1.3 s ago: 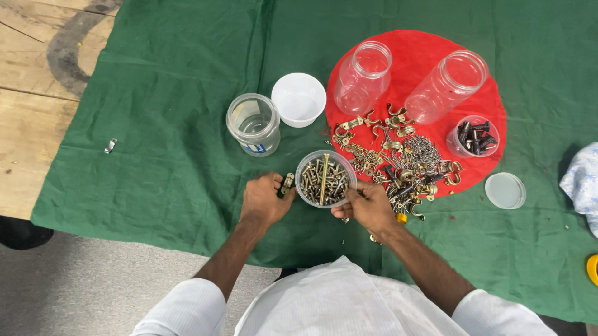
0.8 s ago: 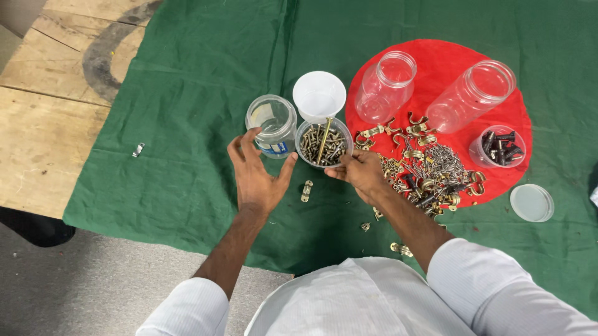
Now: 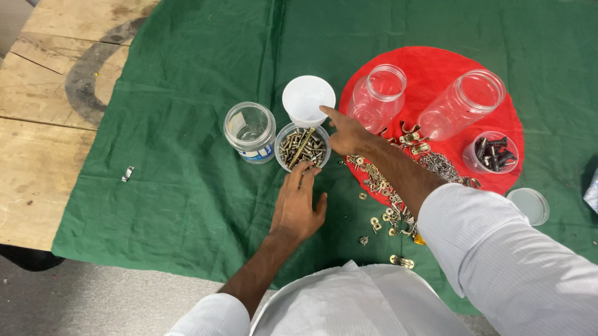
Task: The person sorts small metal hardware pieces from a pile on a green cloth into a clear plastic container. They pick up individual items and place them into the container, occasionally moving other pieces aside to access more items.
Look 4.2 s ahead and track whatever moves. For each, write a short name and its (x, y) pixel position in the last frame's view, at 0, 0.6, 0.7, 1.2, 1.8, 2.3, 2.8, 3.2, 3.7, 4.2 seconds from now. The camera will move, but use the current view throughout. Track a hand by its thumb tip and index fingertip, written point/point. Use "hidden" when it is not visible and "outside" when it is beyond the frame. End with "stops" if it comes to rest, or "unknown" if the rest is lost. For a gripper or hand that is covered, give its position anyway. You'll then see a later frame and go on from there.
white plastic cup: (308, 101) (336, 114) (357, 148) (425, 218) (441, 191) (435, 189) (422, 187) (410, 184) (401, 185) (397, 186)
brass pipe clamp: (420, 148) (420, 148) (420, 148) (420, 148) (412, 188) (393, 191) stops
brass pipe clamp: (409, 138) (409, 138) (409, 138) (409, 138) (409, 138) (424, 153) (369, 203) stops
brass pipe clamp: (394, 151) (394, 151) (394, 151) (394, 151) (394, 151) (394, 151) (396, 155) (355, 195) (358, 210) (358, 210)
brass pipe clamp: (368, 145) (368, 145) (368, 145) (368, 145) (368, 145) (368, 145) (368, 145) (368, 145) (372, 147) (361, 197)
left hand: (323, 196)/(316, 168) (324, 183)/(308, 167) (332, 187)/(300, 165) (356, 196)/(346, 179) (365, 166)/(359, 166) (366, 172)/(359, 170) (358, 171)/(353, 172) (348, 168)/(346, 172) (344, 170)/(341, 175) (342, 172)/(340, 175)
right hand: (333, 140)/(323, 105) (352, 131)/(355, 110) (364, 157)/(369, 138) (408, 204)/(409, 197) (404, 195)/(394, 178) (423, 163)/(423, 155) (394, 162)/(402, 160) (389, 172)/(384, 171) (378, 150)/(379, 157) (366, 160)/(369, 160)

